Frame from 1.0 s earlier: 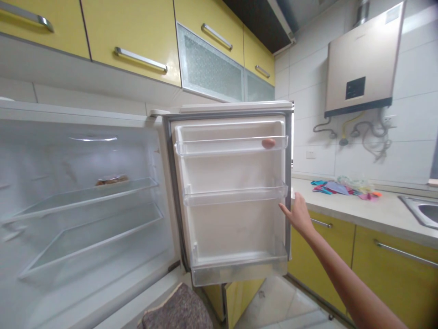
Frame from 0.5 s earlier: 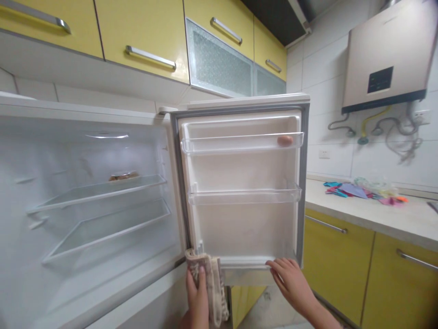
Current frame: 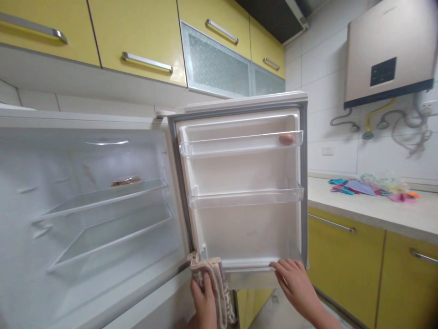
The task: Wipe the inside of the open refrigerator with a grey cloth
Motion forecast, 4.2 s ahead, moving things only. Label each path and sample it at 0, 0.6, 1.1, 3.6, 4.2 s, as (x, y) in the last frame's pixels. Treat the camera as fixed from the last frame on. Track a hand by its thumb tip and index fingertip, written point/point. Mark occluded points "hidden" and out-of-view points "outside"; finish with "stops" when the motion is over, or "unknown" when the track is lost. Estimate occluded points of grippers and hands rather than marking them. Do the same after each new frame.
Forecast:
grey patterned cloth: (214, 286) (210, 281) (258, 291) (206, 283) (216, 274)
left hand: (208, 277)/(199, 272) (208, 273)/(202, 271) (251, 282)/(254, 279) (213, 281)/(210, 278) (221, 285)/(229, 263)
right hand: (276, 273)/(268, 266) (276, 274)/(268, 266) (275, 276)/(267, 266) (294, 270)/(284, 269) (296, 270)/(285, 267)

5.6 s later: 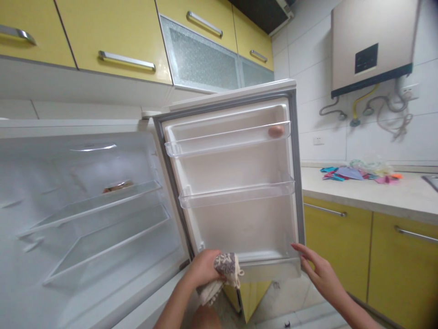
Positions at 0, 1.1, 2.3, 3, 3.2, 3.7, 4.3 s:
grey patterned cloth: (222, 274) (278, 260) (225, 259) (276, 262) (274, 260) (241, 231) (262, 234)
left hand: (224, 279)/(221, 267) (287, 270)/(279, 258) (228, 260)/(222, 257) (280, 270)/(278, 260) (268, 265)/(268, 256) (234, 234)/(242, 224) (269, 239)/(271, 227)
right hand: (301, 258)/(293, 247) (295, 283)/(288, 264) (294, 277)/(288, 259) (291, 282)/(287, 262) (293, 282)/(286, 263) (291, 281)/(286, 263) (289, 279)/(285, 263)

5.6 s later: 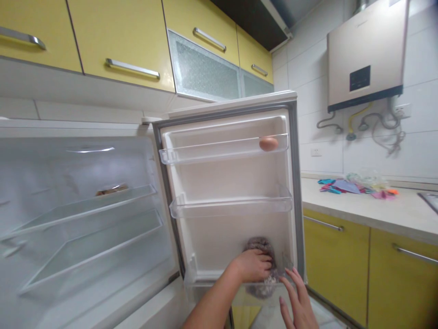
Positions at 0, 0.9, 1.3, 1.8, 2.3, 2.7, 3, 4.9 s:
grey patterned cloth: (261, 265) (208, 228) (235, 232) (263, 253) (214, 259) (206, 238) (207, 233) (190, 260)
left hand: (268, 277)/(264, 275) (202, 234)/(211, 216) (235, 235)/(242, 224) (268, 267)/(266, 266) (214, 273)/(211, 281) (203, 240)/(214, 237) (200, 234)/(212, 221) (176, 270)/(179, 260)
right hand: (284, 298)/(280, 282) (284, 292)/(279, 276) (281, 295)/(279, 276) (283, 294)/(280, 277) (283, 294)/(280, 277) (283, 296)/(280, 279) (282, 296)/(280, 279) (300, 244)/(306, 223)

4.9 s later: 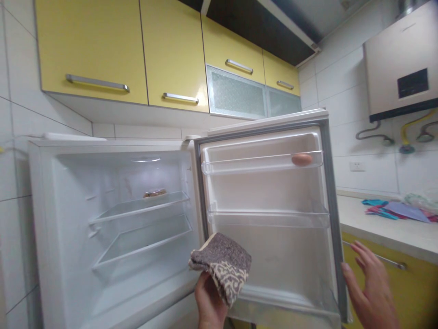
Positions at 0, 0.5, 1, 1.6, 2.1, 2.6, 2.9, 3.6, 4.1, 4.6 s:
grey patterned cloth: (222, 263) (218, 225) (218, 223) (311, 238) (229, 224) (212, 224) (244, 217) (308, 221) (288, 219) (270, 216)
left hand: (210, 271)/(213, 261) (219, 227)/(207, 219) (221, 217)/(210, 214) (304, 225)/(311, 222) (234, 217)/(216, 219) (225, 233)/(205, 215) (254, 229)/(258, 218) (309, 225)/(307, 204) (221, 210)/(220, 208) (220, 212)/(218, 215)
right hand: (343, 268)/(349, 245) (327, 223)/(319, 208) (330, 227)/(320, 212) (341, 228)/(322, 216) (336, 228)/(322, 215) (336, 229)/(323, 213) (336, 230)/(322, 214) (309, 236)/(301, 209) (271, 225)/(265, 204) (258, 226)/(254, 210)

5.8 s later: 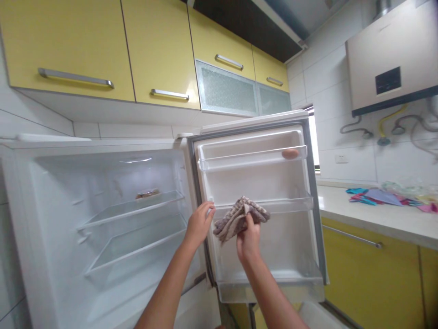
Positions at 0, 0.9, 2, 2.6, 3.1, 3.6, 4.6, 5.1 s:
grey patterned cloth: (241, 218) (317, 211) (232, 190) (271, 186) (267, 186) (226, 189) (288, 192) (241, 209)
left hand: (214, 209)/(216, 210) (208, 212)/(208, 215) (209, 213)/(210, 215) (208, 213)/(209, 216) (209, 213)/(211, 215) (209, 214)/(211, 215) (208, 214)/(211, 216) (210, 215)/(209, 201)
right hand: (248, 211)/(250, 209) (308, 217)/(336, 202) (226, 202)/(215, 200) (271, 195)/(256, 193) (267, 191)/(251, 191) (226, 202)/(213, 195) (294, 195)/(278, 195) (242, 209)/(231, 208)

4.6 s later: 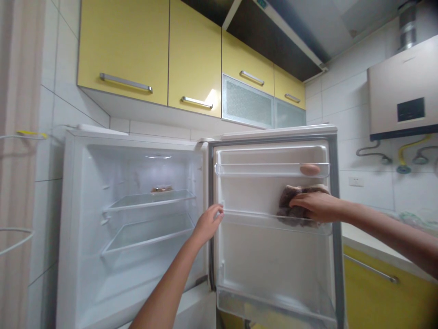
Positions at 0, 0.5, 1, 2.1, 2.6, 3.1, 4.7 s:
grey patterned cloth: (301, 205) (253, 215) (242, 214) (252, 211) (246, 212) (298, 215) (223, 174)
left hand: (222, 214)/(225, 217) (224, 215)/(223, 203) (225, 217)/(225, 208) stops
right hand: (307, 209)/(291, 206) (254, 214)/(243, 212) (243, 214)/(235, 213) (244, 211)/(246, 207) (246, 212)/(240, 210) (304, 214)/(293, 214) (215, 193)/(205, 174)

